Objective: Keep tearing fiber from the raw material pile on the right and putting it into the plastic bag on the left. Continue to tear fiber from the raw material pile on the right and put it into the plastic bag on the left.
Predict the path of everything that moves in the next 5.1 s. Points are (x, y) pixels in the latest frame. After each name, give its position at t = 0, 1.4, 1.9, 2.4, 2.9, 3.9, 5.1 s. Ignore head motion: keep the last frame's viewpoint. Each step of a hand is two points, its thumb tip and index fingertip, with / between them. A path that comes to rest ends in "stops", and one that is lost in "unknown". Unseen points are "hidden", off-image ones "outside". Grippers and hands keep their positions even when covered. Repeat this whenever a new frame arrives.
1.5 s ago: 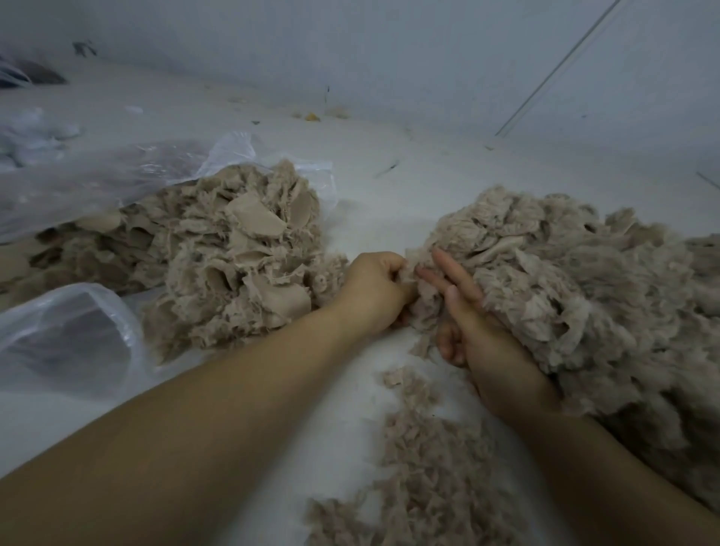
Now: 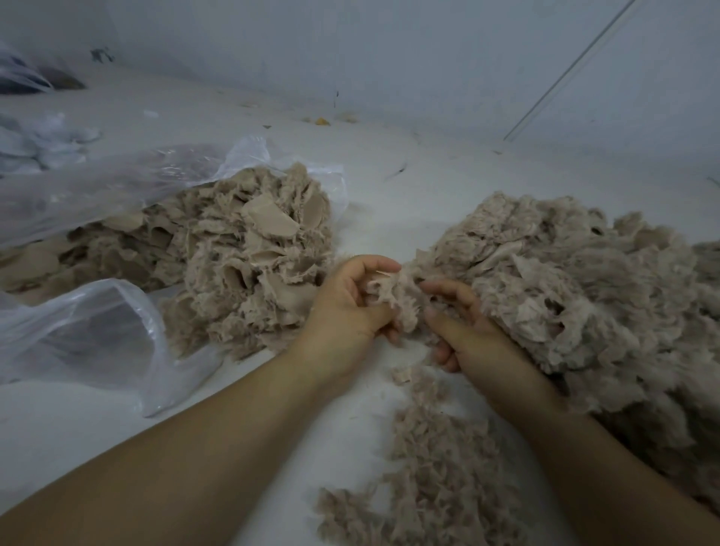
beige fabric scrap: (399, 297) (421, 309) (423, 311) (416, 309) (429, 306) (429, 320) (353, 283)
left hand: (395, 313)/(398, 275) (419, 305)/(408, 286) (417, 291)/(397, 298) (370, 288)/(377, 290) (368, 295)/(376, 298) (412, 315)/(380, 319) (322, 302)/(322, 297)
right hand: (426, 305)/(418, 285) (430, 302)/(429, 309) (436, 298)/(420, 318) (442, 294)/(421, 313) (454, 287)/(434, 304) (434, 304)/(438, 327) (459, 288)/(434, 302)

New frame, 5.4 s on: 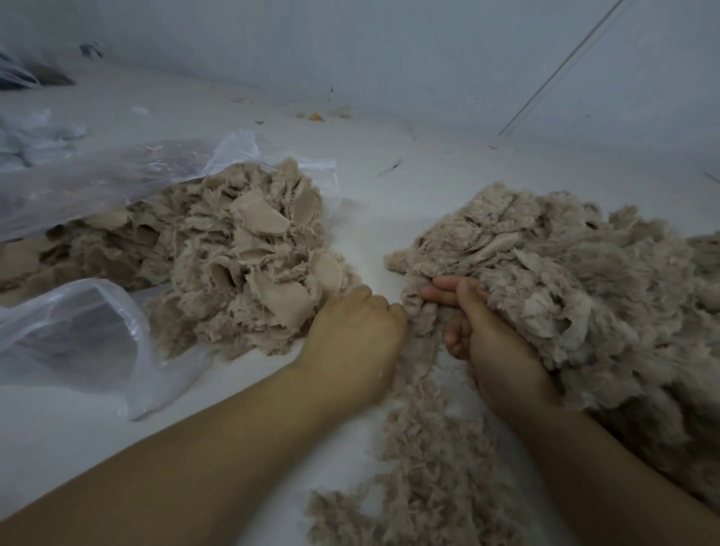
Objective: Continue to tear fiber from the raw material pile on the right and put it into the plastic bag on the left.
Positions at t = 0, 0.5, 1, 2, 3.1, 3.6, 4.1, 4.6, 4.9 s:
beige fabric scrap: hidden hidden hidden (408, 295) (407, 293) (408, 314) (405, 306) (421, 313) (416, 321)
left hand: (381, 342)/(388, 336) (437, 319)/(419, 283) (416, 315)/(425, 304) (415, 290)/(405, 305) (385, 273)/(392, 289) (390, 276)/(399, 299) (388, 272)/(395, 295) (427, 293)/(414, 324) (423, 301)/(416, 328)
right hand: (460, 280)/(429, 283) (466, 275)/(430, 280) (458, 274)/(428, 270) (452, 280)/(421, 277) (419, 307)/(419, 309) (432, 292)/(410, 307) (426, 308)/(423, 317) (430, 293)/(422, 310) (433, 284)/(418, 309)

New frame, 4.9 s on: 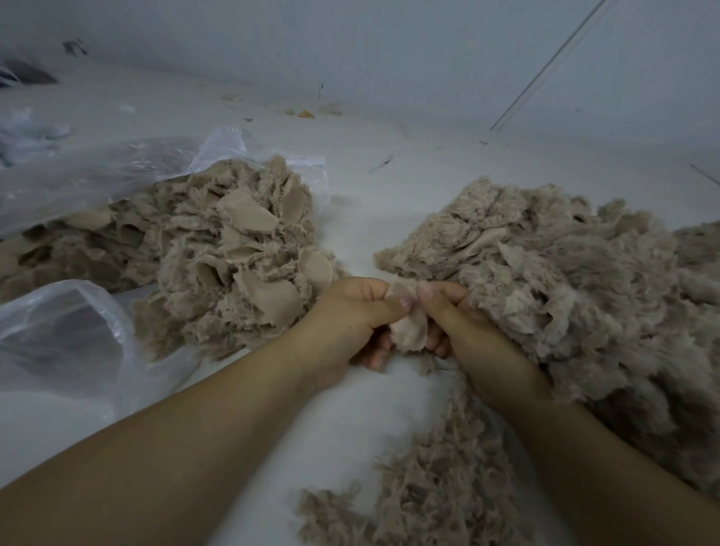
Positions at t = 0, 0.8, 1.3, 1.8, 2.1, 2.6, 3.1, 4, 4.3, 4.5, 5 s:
beige fabric scrap: (407, 317) (339, 286) (302, 270) (302, 270) (302, 270) (302, 270) (302, 270) (302, 270) (302, 270) hidden hidden
beige fabric scrap: hidden hidden hidden (408, 306) (408, 291) (418, 291) (431, 292) (413, 314) (410, 333) (390, 293) hidden
left hand: (414, 297)/(407, 325) (305, 267)/(311, 274) (428, 295)/(399, 287) (395, 284)/(401, 299) (393, 279)/(403, 295) (433, 324)/(409, 329) (401, 359)/(396, 364) (417, 317)/(378, 335) (399, 297)/(389, 317) (367, 265)/(358, 270) (325, 279)/(330, 272)
right hand: (423, 280)/(409, 306) (431, 290)/(414, 289) (438, 282)/(420, 278) (439, 275)/(404, 281) (435, 266)/(397, 297) (407, 295)/(398, 309) (413, 289)/(406, 301) (401, 314)/(398, 304) (408, 302)/(415, 323) (425, 290)/(415, 317) (442, 275)/(423, 254)

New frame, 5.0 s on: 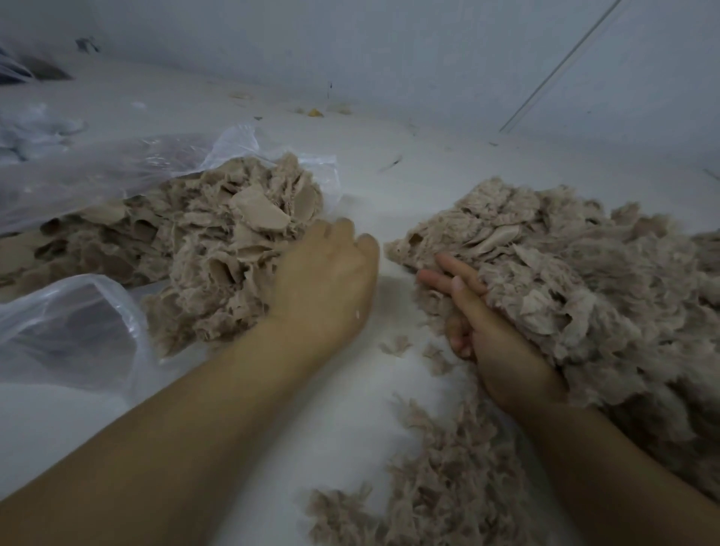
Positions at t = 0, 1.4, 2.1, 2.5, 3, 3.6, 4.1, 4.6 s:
beige fabric scrap: hidden (425, 283) (414, 272) (423, 295) (411, 286) (420, 317) (423, 314) (412, 303)
left hand: (336, 278)/(342, 271) (419, 328)/(420, 345) (422, 297)/(418, 277) (421, 289)/(432, 301) (388, 279)/(401, 292) (386, 319)/(409, 300) (411, 308)/(414, 304) (392, 294)/(387, 288)
right hand: (455, 276)/(435, 254) (455, 270)/(420, 295) (443, 284)/(451, 302) (446, 280)/(419, 265) (446, 288)/(427, 269) (431, 295)/(421, 296) (439, 290)/(429, 294) (423, 304)/(422, 292)

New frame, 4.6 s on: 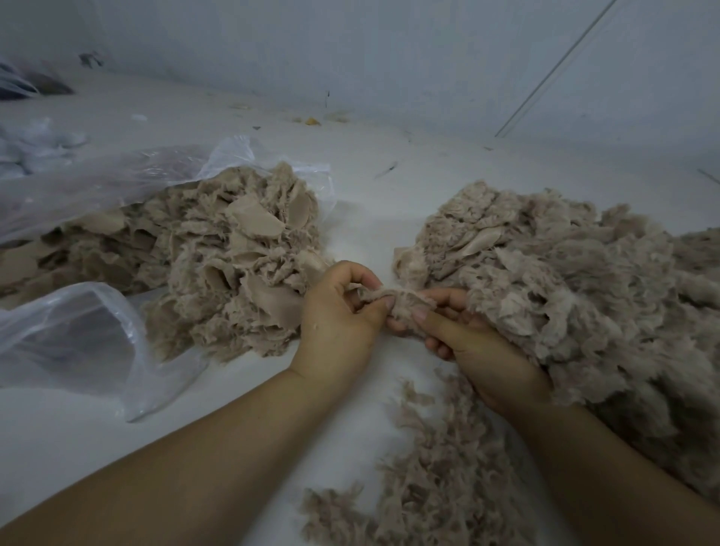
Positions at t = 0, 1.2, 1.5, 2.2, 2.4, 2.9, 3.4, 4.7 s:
beige fabric scrap: (403, 306) (415, 316) (414, 302) (422, 334) (429, 317) (428, 302) (426, 306) (278, 231)
left hand: (383, 298)/(378, 292) (401, 297)/(386, 299) (397, 290)/(380, 283) (412, 293)/(414, 296) (379, 271)/(385, 287) (422, 390)/(410, 380) (375, 281)/(384, 300) (415, 302)/(425, 300)
right hand: (414, 306)/(413, 295) (413, 304)/(414, 301) (425, 294)/(410, 306) (411, 295)/(408, 320) (421, 288)/(404, 312) (437, 283)/(415, 287) (428, 286)/(403, 308) (440, 276)/(416, 304)

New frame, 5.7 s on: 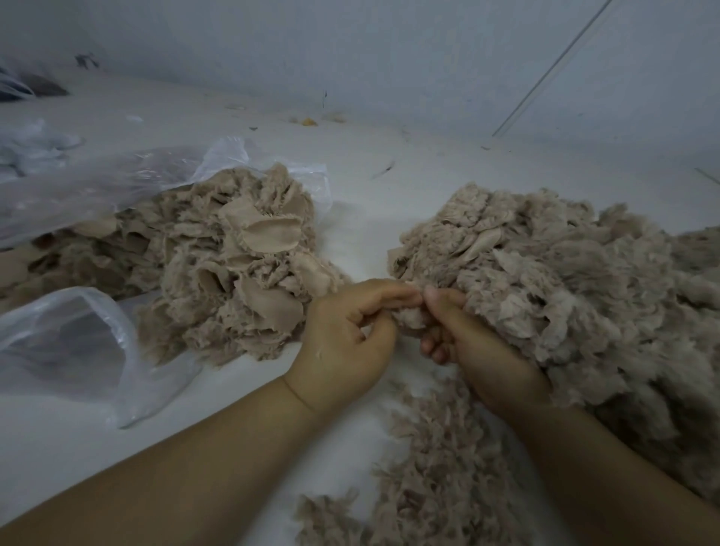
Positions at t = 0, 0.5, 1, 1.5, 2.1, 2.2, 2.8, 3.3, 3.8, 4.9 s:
beige fabric scrap: (412, 313) (409, 313) (409, 332) (409, 327) (412, 323) (405, 324) (412, 314) (428, 310) (411, 333) hidden
left hand: (378, 309)/(412, 283) (383, 282)/(383, 288) (399, 303)/(401, 288) (361, 278)/(369, 295) (398, 311)/(395, 331) (388, 296)/(382, 324) (375, 275)/(344, 307) (417, 314)/(377, 315) (417, 291)/(397, 318) (309, 278)/(299, 277)
right hand: (424, 288)/(408, 301) (424, 302)/(414, 298) (409, 301)/(405, 315) (416, 306)/(402, 311) (404, 315)/(412, 302) (400, 327)/(407, 308) (417, 315)/(417, 304) (415, 307)/(411, 310) (413, 296)/(412, 315) (429, 291)/(415, 317)

